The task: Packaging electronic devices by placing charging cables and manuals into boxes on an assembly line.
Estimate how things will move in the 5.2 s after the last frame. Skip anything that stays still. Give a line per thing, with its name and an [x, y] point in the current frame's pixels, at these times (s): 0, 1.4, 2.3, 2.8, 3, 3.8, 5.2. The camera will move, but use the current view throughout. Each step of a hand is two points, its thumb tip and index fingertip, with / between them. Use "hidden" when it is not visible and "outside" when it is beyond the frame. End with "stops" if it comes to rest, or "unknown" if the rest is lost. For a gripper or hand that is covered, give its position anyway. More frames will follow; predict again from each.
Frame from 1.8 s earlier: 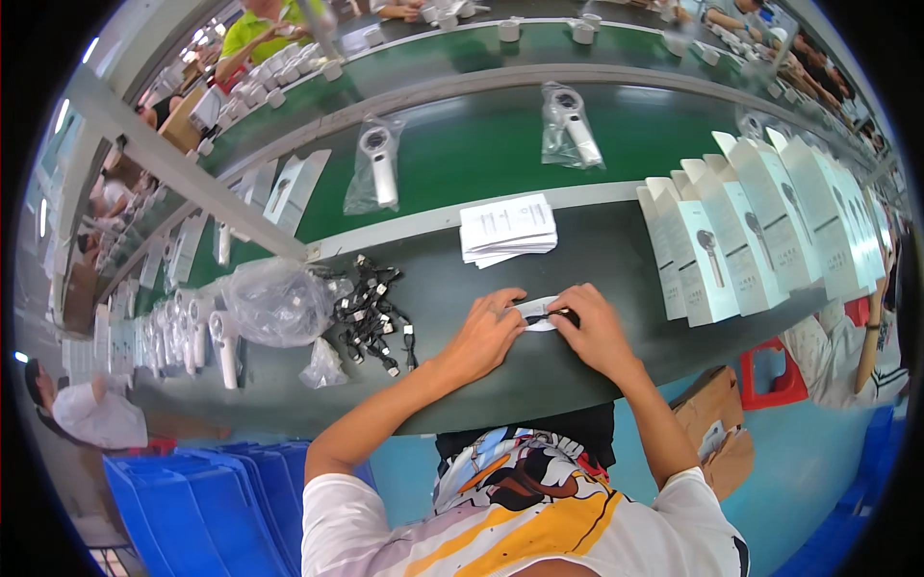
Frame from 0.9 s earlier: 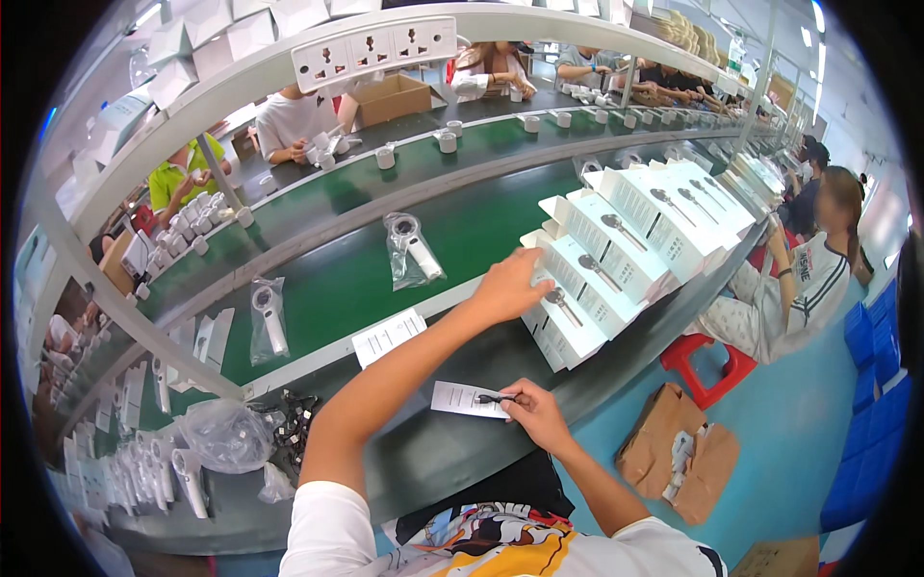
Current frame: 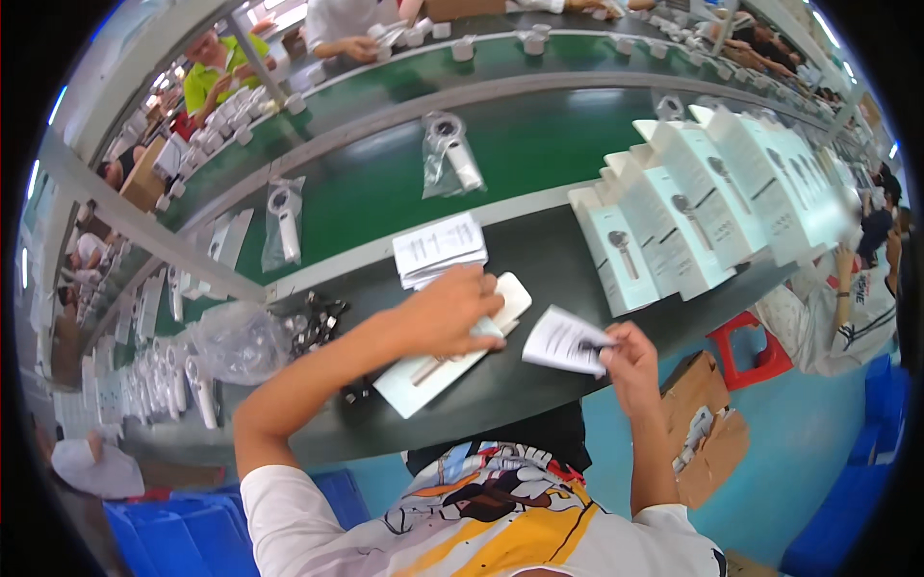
white product box: [448, 351] [306, 206] [229, 245] stops
black charging cable: hidden [389, 386] [510, 292] [529, 270] [498, 304] [531, 345] hidden
white paper manual: [437, 242] [437, 242] [443, 239] [455, 256] [476, 318] [507, 351] hidden
white product box: hidden [610, 252] [610, 252] [610, 252] [610, 252] [623, 252] [468, 341]
left hand: [502, 340]/[495, 306] [332, 200]/[303, 171] [440, 260]/[427, 226] [443, 275]/[441, 254] [465, 335]/[467, 308] [614, 236]/[611, 204] [491, 375]/[500, 300]
right hand: [599, 355]/[603, 343] [404, 383]/[396, 373] [519, 302]/[519, 295] [539, 276]/[534, 260] [517, 306]/[509, 294] [541, 358]/[536, 332] [548, 335]/[535, 321]

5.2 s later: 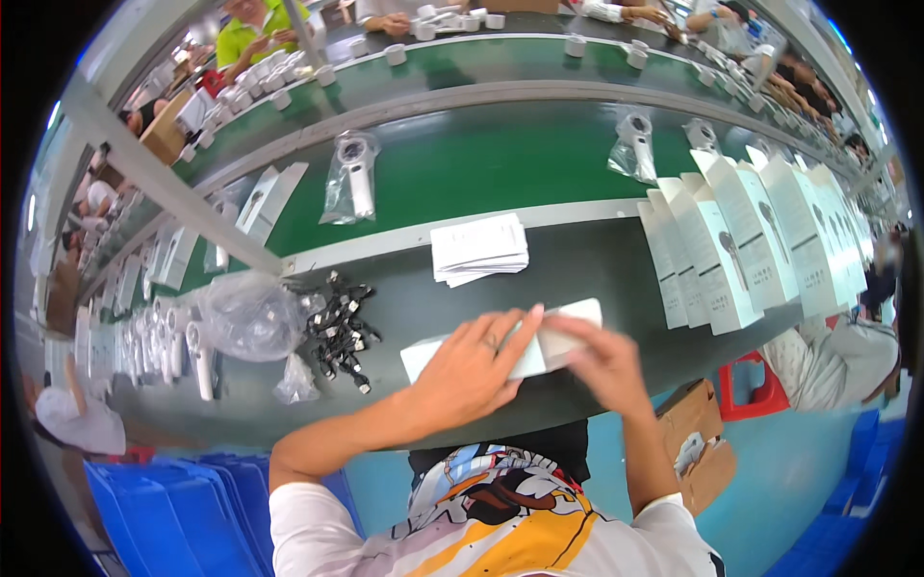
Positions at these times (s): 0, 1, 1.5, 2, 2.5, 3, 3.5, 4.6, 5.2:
white product box: [498, 346] [392, 154] [346, 169] stops
black charging cable: hidden [388, 357] [451, 395] [527, 378] [578, 271] [525, 226] [516, 232] [569, 336] [620, 328]
white paper manual: [478, 241] [478, 241] [478, 241] [478, 241] [478, 241] [501, 235] [505, 231] [552, 330] [600, 319]
white product box: hidden hidden hidden hidden hidden hidden hidden [851, 265] [554, 360]
left hand: [512, 383]/[539, 308] [412, 153]/[389, 128] [759, 190]/[758, 149] [568, 229]/[575, 196] [487, 259]/[482, 225] [485, 252]/[481, 235] [486, 251]/[481, 245] [799, 183]/[785, 148] [536, 391]/[551, 332]
right hand: [577, 350]/[565, 333] [404, 366]/[408, 357] [462, 409]/[462, 395] [542, 385]/[536, 377] [592, 281]/[584, 273] [547, 227]/[544, 219] [540, 240]/[536, 226] [578, 347]/[577, 336] [632, 334]/[633, 323]

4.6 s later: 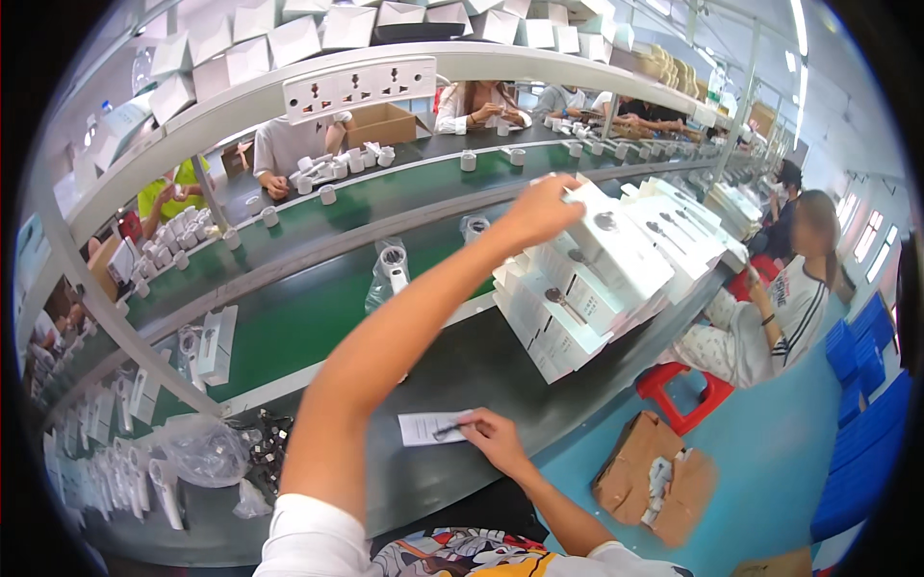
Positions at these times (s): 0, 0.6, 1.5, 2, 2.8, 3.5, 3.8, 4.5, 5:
black charging cable: [452, 427] [485, 404] hidden hidden hidden hidden hidden hidden hidden
white paper manual: [435, 427] [464, 404] hidden hidden hidden hidden hidden hidden hidden
white product box: [618, 245] [402, 430] [318, 416] [247, 289] [210, 358] stops
black charging cable: hidden hidden hidden [304, 448] [400, 391] [430, 367] [430, 392] [444, 426] [440, 422]
white paper manual: hidden [362, 364] [362, 364] [362, 364] [362, 364] [372, 360] [407, 407] [427, 426] [424, 421]
white product box: hidden hidden hidden hidden hidden hidden hidden [574, 275] [593, 276]
left hand: [582, 212]/[568, 190] [434, 477]/[425, 426] [387, 465]/[370, 405] [261, 291]/[229, 272] [329, 379]/[316, 363] [371, 370]/[367, 360] [400, 420]/[394, 409] [522, 280]/[520, 245] [553, 246]/[549, 227]
right hand: [463, 433]/[459, 425] [498, 404]/[495, 396] [441, 417]/[425, 412] [313, 449]/[311, 438] [410, 399]/[409, 393] [441, 375]/[439, 368] [446, 391]/[442, 382] [453, 430]/[451, 422] [453, 422]/[451, 419]

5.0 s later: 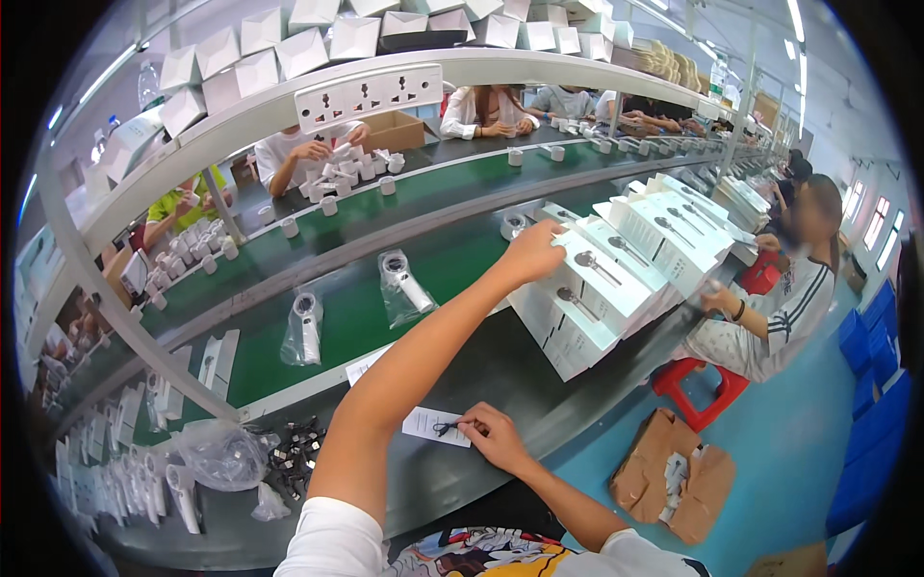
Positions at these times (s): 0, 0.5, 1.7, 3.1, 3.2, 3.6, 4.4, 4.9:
black charging cable: [452, 427] [553, 391] hidden hidden hidden hidden hidden hidden
white paper manual: [436, 426] [534, 388] hidden hidden hidden hidden hidden hidden
white product box: [599, 277] [426, 436] [302, 284] [267, 334] stops
black charging cable: hidden hidden hidden [426, 401] [434, 407] [469, 400] [466, 395] [439, 386]
stack of white paper manuals: [368, 366] [368, 366] [368, 366] [368, 366] [368, 366] [368, 366] [368, 366] [405, 360]
white paper manual: [388, 362] [388, 362] [388, 362] [388, 362] [388, 362] [388, 362] [388, 362] [405, 353]
left hand: [559, 249]/[554, 230] [447, 448]/[448, 411] [318, 271]/[281, 257] [419, 413]/[410, 408] [421, 405]/[409, 390] [408, 378]/[387, 346] [408, 371]/[394, 343] [414, 371]/[397, 341]
right hand: [465, 427]/[463, 423] [571, 396]/[570, 390] [382, 438]/[379, 440] [424, 413]/[427, 376] [437, 412]/[436, 379] [469, 405]/[462, 390] [473, 390]/[467, 381] [440, 384]/[436, 350]

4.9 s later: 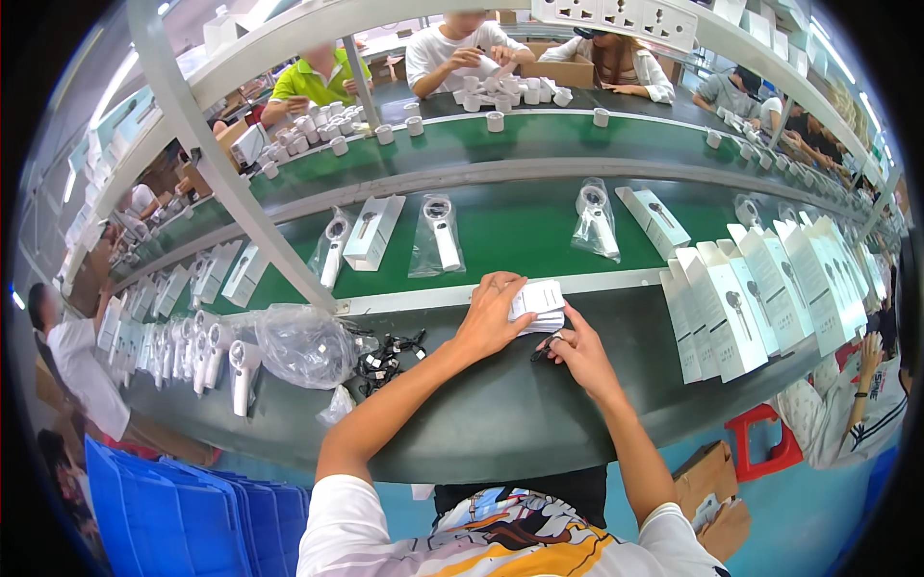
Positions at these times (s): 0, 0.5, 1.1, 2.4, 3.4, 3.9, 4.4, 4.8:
black charging cable: [550, 343] [549, 349] [555, 350] [601, 333] [578, 301] [576, 299] [576, 298] [625, 294]
stack of white paper manuals: [528, 306] [532, 305] [536, 304] [569, 303] stops
white paper manual: [530, 297] [533, 298] [538, 297] [559, 293] [559, 293] [565, 293] [571, 293] [610, 279]
left hand: [530, 318]/[522, 280] [534, 320]/[526, 282] [540, 316]/[532, 280] [553, 313]/[552, 299] [559, 314]/[564, 296] [563, 313]/[553, 280] [565, 310]/[566, 292] [580, 300]/[573, 254]
right hand: [553, 342]/[560, 303] [557, 345]/[566, 300] [563, 343]/[570, 299] [601, 333]/[593, 320] [584, 304]/[584, 295] [589, 303]/[588, 276] [591, 303]/[590, 291] [630, 305]/[631, 299]

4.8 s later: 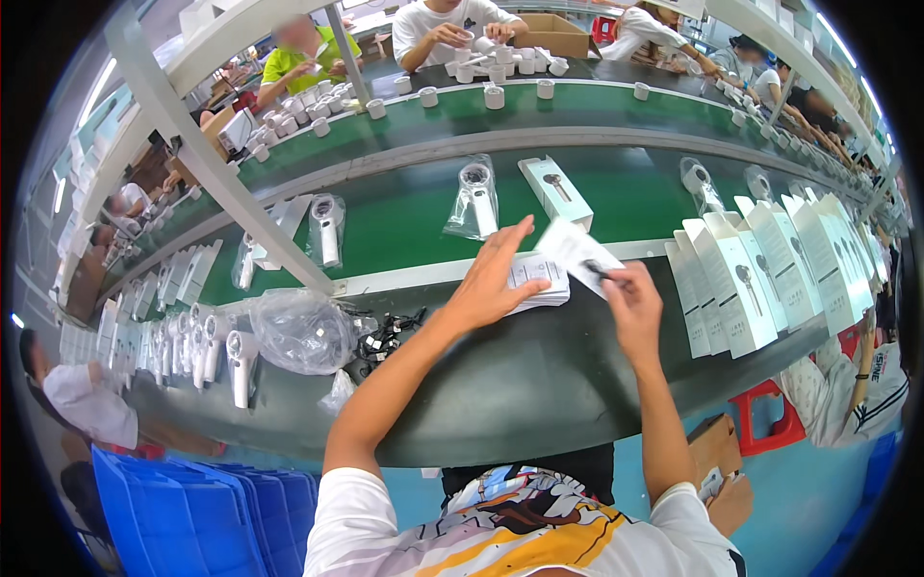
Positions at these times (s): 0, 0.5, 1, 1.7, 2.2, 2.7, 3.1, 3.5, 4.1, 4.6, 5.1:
black charging cable: [599, 273] [588, 382] [633, 441] [651, 347] hidden hidden hidden hidden hidden hidden hidden
white paper manual: [579, 255] [578, 393] [625, 443] [632, 355] hidden hidden hidden hidden hidden hidden hidden
white product box: hidden hidden [724, 297] [565, 372] [547, 386] [370, 183] [353, 201] [339, 226] stops
black charging cable: hidden hidden hidden hidden hidden hidden [425, 319] [432, 335] [581, 264] [607, 293] [560, 360]
white paper manual: [531, 274] [531, 274] [531, 274] [531, 274] [531, 274] [531, 274] [531, 274] [531, 274] [546, 271] [570, 292] [559, 362]
left hand: [542, 280]/[533, 226] [621, 270]/[622, 214] [694, 236]/[699, 228] [560, 405]/[569, 341] [541, 415]/[558, 352] [390, 193]/[335, 157] [373, 191]/[340, 176] [373, 200]/[349, 184] [536, 294]/[527, 252] [544, 313]/[550, 282] [550, 374]/[559, 348]
right hand: [605, 286]/[607, 278] [597, 390]/[599, 367] [649, 447]/[651, 414] [660, 353]/[658, 345] [594, 377]/[582, 368] [569, 321]/[561, 310] [432, 327]/[437, 310] [444, 310]/[434, 295] [603, 271]/[596, 259] [624, 302]/[615, 289] [575, 366]/[573, 359]

